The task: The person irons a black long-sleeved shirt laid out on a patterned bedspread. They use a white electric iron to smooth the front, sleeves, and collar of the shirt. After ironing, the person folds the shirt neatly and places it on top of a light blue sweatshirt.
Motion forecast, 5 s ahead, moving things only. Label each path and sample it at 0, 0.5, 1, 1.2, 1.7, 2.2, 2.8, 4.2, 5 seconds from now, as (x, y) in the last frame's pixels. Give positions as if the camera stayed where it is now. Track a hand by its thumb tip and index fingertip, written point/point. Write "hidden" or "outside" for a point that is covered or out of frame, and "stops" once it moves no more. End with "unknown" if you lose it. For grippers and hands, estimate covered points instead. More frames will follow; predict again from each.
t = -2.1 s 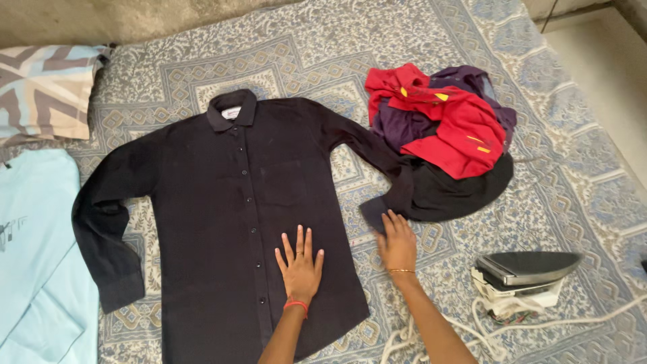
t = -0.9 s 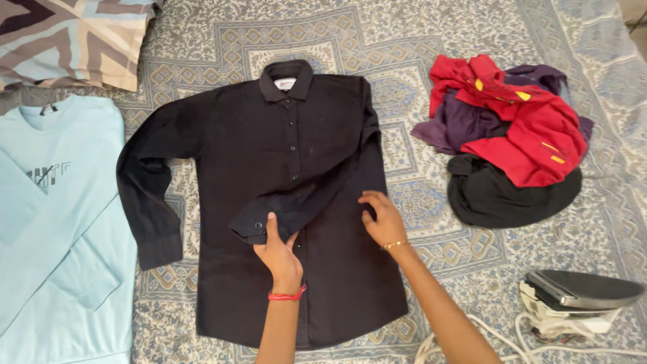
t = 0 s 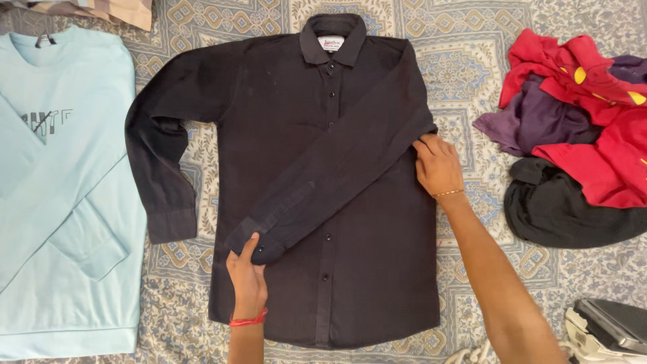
left hand: (253, 238)/(251, 231) (256, 259)/(252, 252) (262, 278)/(242, 268) (274, 259)/(258, 242) (338, 217)/(325, 187) (326, 212)/(321, 185) (323, 214)/(319, 185) (328, 225)/(321, 194) (310, 259)/(306, 254)
right hand: (420, 155)/(418, 145) (419, 155)/(432, 141) (437, 161)/(434, 149) (431, 153)/(427, 141) (385, 135)/(404, 107) (370, 96)/(392, 68) (369, 80)/(394, 54) (342, 228)/(332, 210) (337, 243)/(334, 236)

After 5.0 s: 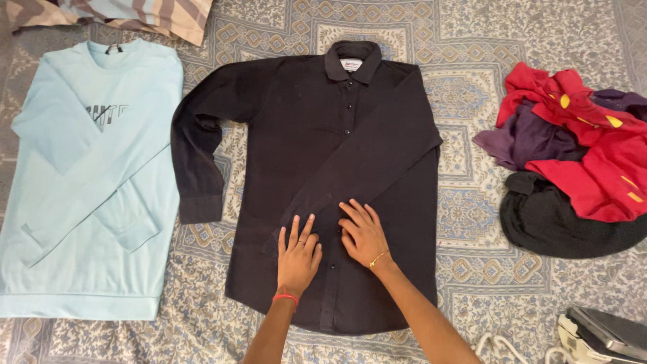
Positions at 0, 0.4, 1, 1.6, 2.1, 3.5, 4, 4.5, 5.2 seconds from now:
left hand: (318, 245)/(315, 241) (316, 250)/(313, 244) (307, 265)/(306, 248) (305, 264)/(300, 242) (305, 264)/(301, 243) (303, 264)/(300, 244) (301, 262)/(298, 241) (306, 259)/(296, 233) (341, 296)/(338, 268)
right hand: (345, 231)/(342, 224) (331, 246)/(324, 236) (331, 253)/(318, 246) (328, 254)/(316, 241) (328, 252)/(314, 232) (318, 254)/(314, 235) (301, 242)/(308, 215) (309, 251)/(319, 226) (422, 327)/(428, 313)

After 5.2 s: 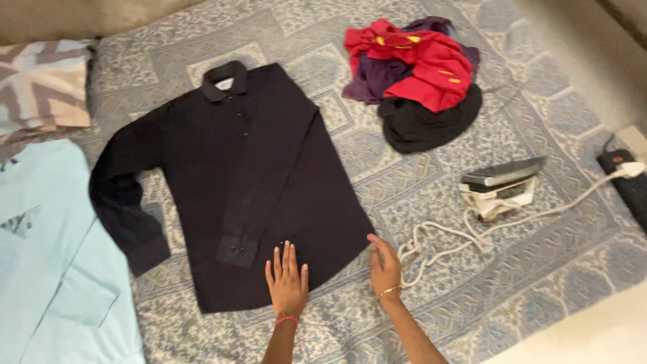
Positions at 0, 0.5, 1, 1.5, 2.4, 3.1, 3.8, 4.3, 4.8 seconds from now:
white electric iron: (500, 187) (500, 187) (490, 186) (494, 184) (326, 219) (264, 234) (256, 226) (265, 213) (265, 205)
left hand: (304, 265)/(291, 245) (457, 243)/(460, 220) (488, 230)/(496, 204) (478, 233)/(481, 212) (360, 273)/(359, 265) (262, 252)/(241, 241) (264, 254)/(237, 243) stops
right hand: (374, 251)/(372, 238) (500, 225)/(500, 222) (483, 202)/(499, 215) (495, 193)/(496, 194) (324, 223)/(324, 207) (260, 229)/(273, 214) (253, 221)/(267, 210) (263, 206)/(278, 198) (264, 199)/(278, 187)

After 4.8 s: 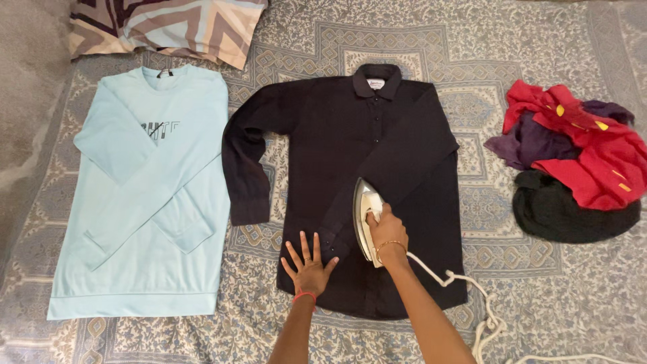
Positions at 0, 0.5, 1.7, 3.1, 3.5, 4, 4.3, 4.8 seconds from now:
white electric iron: (370, 220) (375, 209) (391, 174) (419, 127) (423, 127) (425, 146) (427, 155) (436, 167)
left hand: (337, 258)/(315, 234) (329, 241)/(309, 230) (358, 218)/(345, 192) (356, 202)/(352, 181) stops
right hand: (370, 213)/(385, 207) (375, 199)/(388, 200) (392, 161)/(405, 166) (422, 110)/(435, 115) (428, 110)/(438, 115) (431, 132)/(442, 136) (435, 141)/(446, 147) (443, 154)/(457, 160)

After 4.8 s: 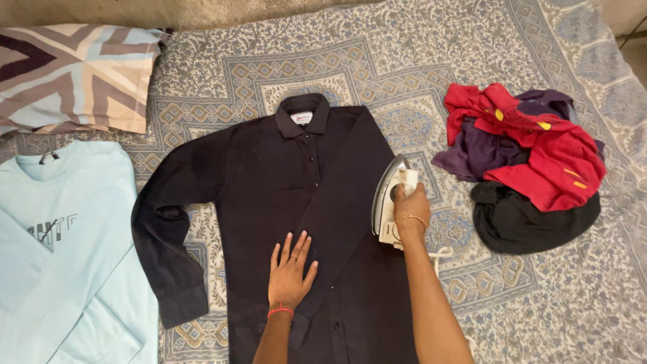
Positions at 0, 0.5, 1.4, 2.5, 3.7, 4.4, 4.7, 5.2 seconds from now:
white electric iron: (394, 200) (401, 208) (404, 217) (396, 247) (313, 309) (312, 326) (310, 331) (312, 332)
left hand: (315, 262)/(306, 236) (315, 260)/(307, 235) (314, 261)/(306, 236) (316, 263)/(305, 237) (284, 336)/(259, 316) (274, 337)/(255, 316) stops
right hand: (400, 186)/(415, 188) (408, 196)/(422, 200) (411, 202)/(425, 207) (402, 233)/(416, 237) (306, 305)/(323, 288) (306, 325)/(320, 304) (303, 332)/(316, 310) (306, 334)/(320, 313)

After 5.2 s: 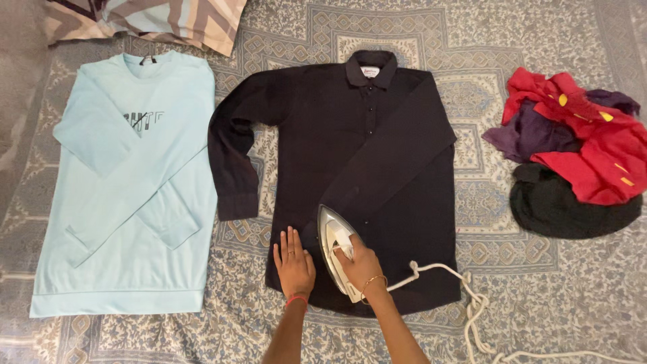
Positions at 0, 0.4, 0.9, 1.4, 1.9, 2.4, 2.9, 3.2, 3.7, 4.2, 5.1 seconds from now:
white electric iron: (342, 251) (333, 249) (346, 258) (419, 241) (430, 274) (431, 284) (435, 303) (504, 273) (554, 266) (555, 269) (562, 280)
left hand: (303, 251)/(294, 231) (304, 250)/(294, 231) (318, 253)/(304, 230) (329, 258)/(313, 232) (326, 259)/(312, 233) (320, 285)/(308, 259) (363, 315)/(349, 286) (445, 334)/(444, 297) (502, 341)/(493, 306) (499, 347)/(494, 314) (488, 347)/(489, 319)
right hand: (338, 249)/(351, 239) (330, 248)/(340, 240) (342, 255)/(358, 247) (428, 229)/(437, 238) (442, 263)/(459, 268) (442, 277)/(457, 285) (443, 302)/(441, 300) (505, 291)/(514, 277) (560, 295)/(571, 281) (564, 281)/(579, 262) (577, 293)/(593, 270)

